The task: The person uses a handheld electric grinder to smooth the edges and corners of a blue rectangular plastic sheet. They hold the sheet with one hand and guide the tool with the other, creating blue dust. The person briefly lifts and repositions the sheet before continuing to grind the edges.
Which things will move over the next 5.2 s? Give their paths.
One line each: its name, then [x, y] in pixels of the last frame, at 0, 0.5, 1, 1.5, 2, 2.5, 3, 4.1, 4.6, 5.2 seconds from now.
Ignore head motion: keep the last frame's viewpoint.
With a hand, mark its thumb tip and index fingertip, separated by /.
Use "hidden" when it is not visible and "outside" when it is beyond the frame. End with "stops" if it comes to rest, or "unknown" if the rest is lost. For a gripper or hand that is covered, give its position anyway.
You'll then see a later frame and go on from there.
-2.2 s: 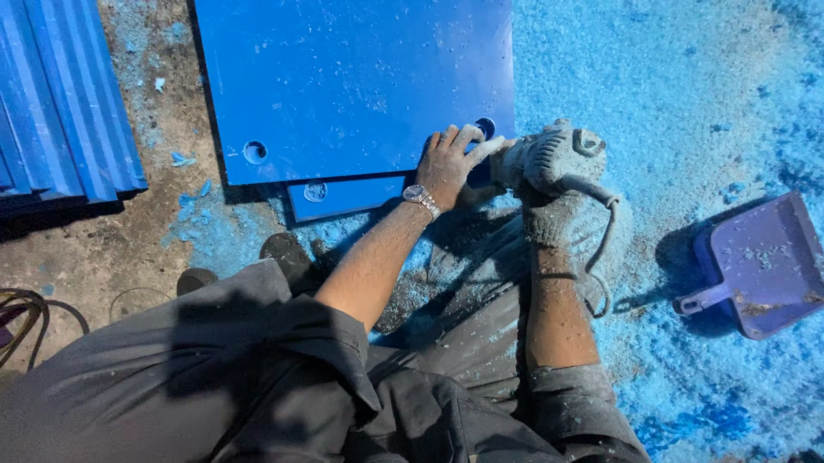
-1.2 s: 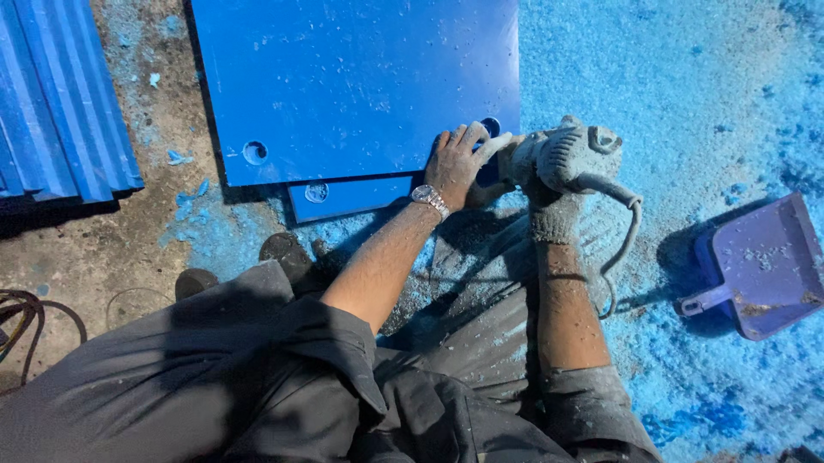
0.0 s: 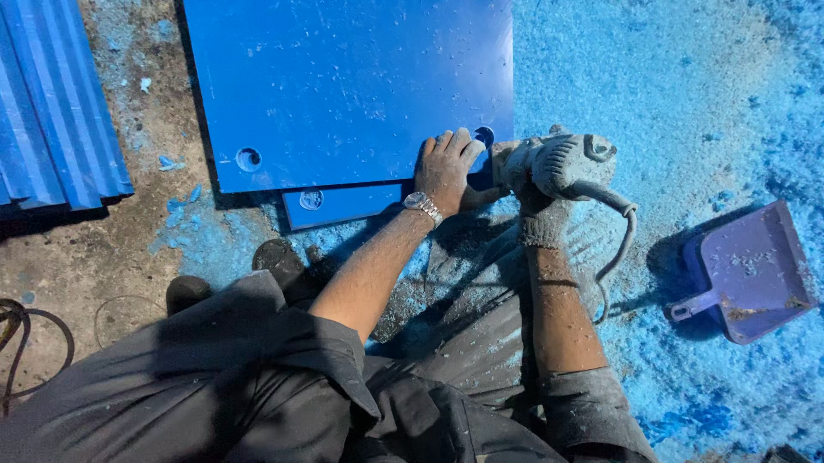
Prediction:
gray corded electric grinder: [559, 165] [562, 162] [564, 156] [565, 149] [566, 142] [566, 133] [567, 123] [568, 101] [570, 95] [573, 83]
left hand: [457, 180]/[479, 144] [459, 187]/[481, 145] [476, 193]/[479, 147] [507, 193]/[482, 153] [504, 197]/[480, 151] [488, 207]/[472, 146] [482, 201]/[469, 148] [478, 202]/[486, 158] [499, 201]/[485, 157] [494, 202]/[487, 156]
right hand: [522, 176]/[533, 169] [524, 173]/[535, 168] [525, 168]/[536, 163] [526, 164]/[537, 161] [524, 153]/[543, 144] [524, 146]/[544, 131] [527, 135]/[541, 124] [526, 115]/[539, 101] [522, 109]/[543, 90] [529, 98]/[549, 83]

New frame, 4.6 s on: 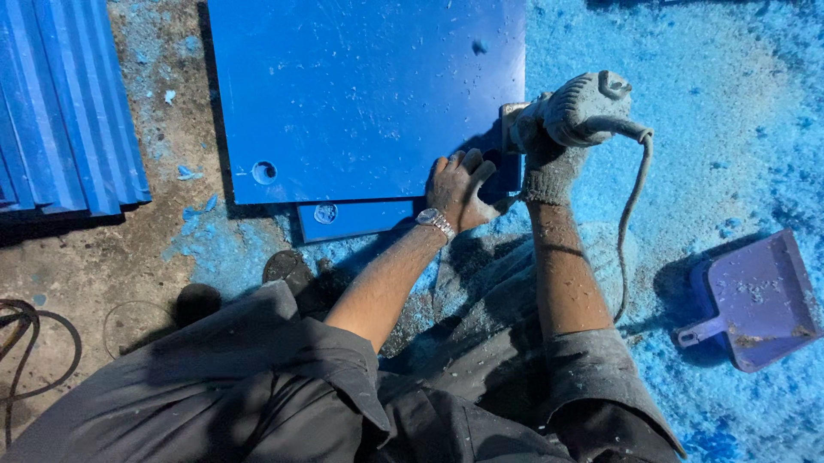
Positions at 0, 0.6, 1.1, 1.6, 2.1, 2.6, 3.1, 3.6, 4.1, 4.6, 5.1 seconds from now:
gray corded electric grinder: [572, 112] [574, 102] [573, 98] [575, 101] [577, 95] [579, 85] [582, 77] [583, 71] [583, 64] [582, 53] [581, 42]
left hand: [504, 211]/[490, 169] [499, 213]/[492, 169] [493, 212]/[492, 174] [501, 211]/[496, 176] [499, 211]/[498, 170] [500, 210]/[499, 173] [498, 210]/[495, 182] stops
right hand: [526, 124]/[545, 108] [532, 115]/[550, 102] [531, 108]/[552, 94] [533, 110]/[551, 96] [541, 106]/[552, 93] [536, 97]/[556, 79] [535, 91]/[556, 74] [537, 83]/[558, 66] [535, 75]/[558, 57] [535, 68]/[560, 49] [537, 60]/[555, 44]

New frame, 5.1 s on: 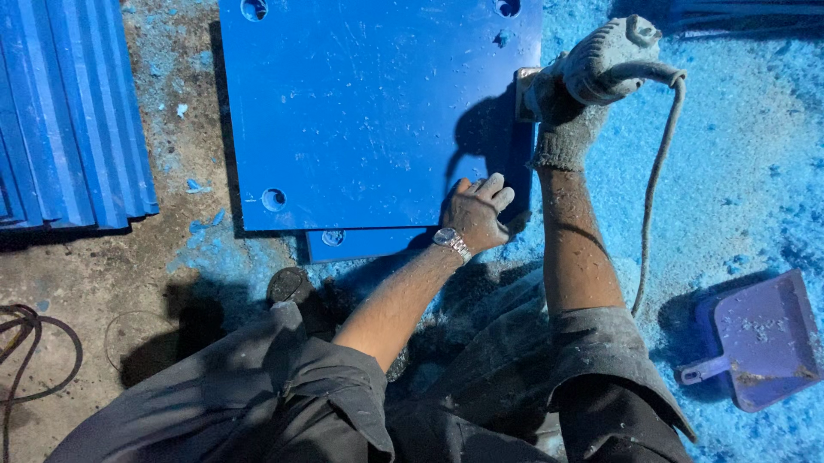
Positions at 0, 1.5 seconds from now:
gray corded electric grinder: [594, 64] [570, 186]
blue plastic sheet with corner holes: [381, 111] [392, 174]
left hand: [501, 237]/[507, 199] [479, 188]/[483, 96]
right hand: [549, 80]/[568, 64] [532, 195]/[540, 191]

